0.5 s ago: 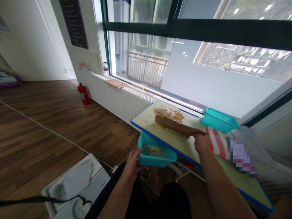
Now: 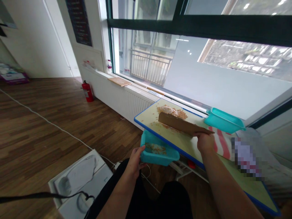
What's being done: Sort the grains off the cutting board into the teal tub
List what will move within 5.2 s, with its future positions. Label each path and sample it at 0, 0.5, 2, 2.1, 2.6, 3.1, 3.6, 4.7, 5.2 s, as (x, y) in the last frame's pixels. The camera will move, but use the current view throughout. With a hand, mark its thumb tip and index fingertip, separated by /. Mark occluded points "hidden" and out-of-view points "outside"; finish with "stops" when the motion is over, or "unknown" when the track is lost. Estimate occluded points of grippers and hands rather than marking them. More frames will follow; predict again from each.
teal plastic tub: (158, 150) (155, 149) (150, 148) (150, 148) (150, 147) (155, 147) (158, 149) (165, 153) (162, 151)
brown cardboard strip: hidden (162, 100) (147, 113) (148, 113) (154, 119) (159, 124) (163, 128) (169, 124) hidden
left hand: (143, 146)/(142, 148) (140, 147)/(139, 150) (133, 147)/(133, 149) (133, 147)/(133, 150) (134, 145)/(134, 148) (139, 144)/(139, 147) (143, 144)/(143, 147) (149, 148)/(148, 149) (146, 146)/(145, 148)

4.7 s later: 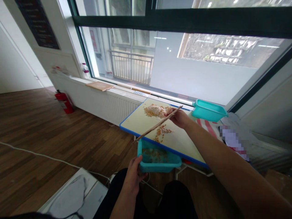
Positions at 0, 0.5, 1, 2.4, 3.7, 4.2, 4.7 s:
brown cardboard strip: (158, 125) hidden hidden (174, 127) (177, 134) (177, 128) hidden
small pile of grains: (161, 131) (162, 131) (162, 131) (161, 132) (161, 141) stops

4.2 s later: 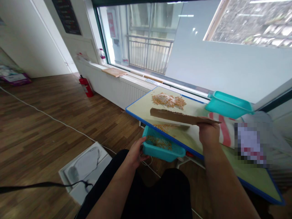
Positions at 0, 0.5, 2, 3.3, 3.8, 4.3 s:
teal plastic tub: (162, 144) (160, 144) (156, 142) (153, 141) (152, 140) (150, 139)
brown cardboard strip: (182, 118) hidden (181, 135) (162, 100) (149, 100) (155, 107)
left hand: (144, 137)/(145, 139) (143, 137)/(144, 140) (141, 137)/(141, 140) (136, 137)/(137, 139) (134, 136)/(136, 139) (131, 136)/(134, 139)

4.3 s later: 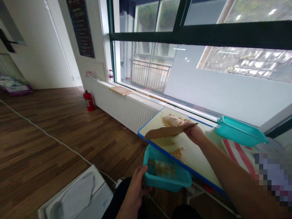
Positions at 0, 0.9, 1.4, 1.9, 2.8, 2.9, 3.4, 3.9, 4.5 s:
teal plastic tub: (166, 170) (174, 176) (175, 177) (175, 178) (181, 183) (181, 182) stops
brown cardboard strip: (169, 131) (186, 155) (209, 141) (206, 148) (204, 164) (202, 162) (204, 167) (205, 175) (196, 140)
small pile of grains: (177, 154) (188, 162) (183, 157) stops
left hand: (145, 165)/(146, 168) (153, 169)/(153, 171) (154, 171)/(153, 173) (155, 171)/(153, 173) (159, 174)/(157, 177) (159, 174)/(157, 176) (160, 174)/(158, 177) (159, 175)/(156, 177) (158, 174)/(157, 176)
right hand: (182, 122)/(183, 124) (200, 141)/(202, 144) (228, 154)/(230, 148) (224, 164)/(220, 158) (221, 194)/(214, 178) (221, 195)/(214, 179) (219, 203)/(212, 186) (221, 211)/(213, 198) (213, 155)/(211, 150)

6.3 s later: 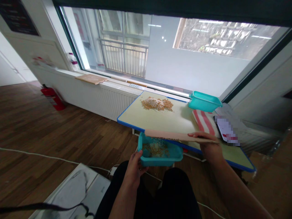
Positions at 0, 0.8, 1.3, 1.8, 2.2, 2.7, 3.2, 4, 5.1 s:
brown cardboard strip: (180, 137) (183, 137) (182, 140) (203, 131) (197, 149) (195, 140) (194, 133) (174, 144) (176, 141)
small pile of grains: (160, 142) (156, 149) (157, 150) (157, 150) (158, 150) (154, 148) (154, 149) stops
right hand: (195, 135)/(193, 138) (195, 136)/(195, 138) (198, 138)/(197, 138) (213, 149)/(215, 151) (201, 172)/(205, 166) unknown

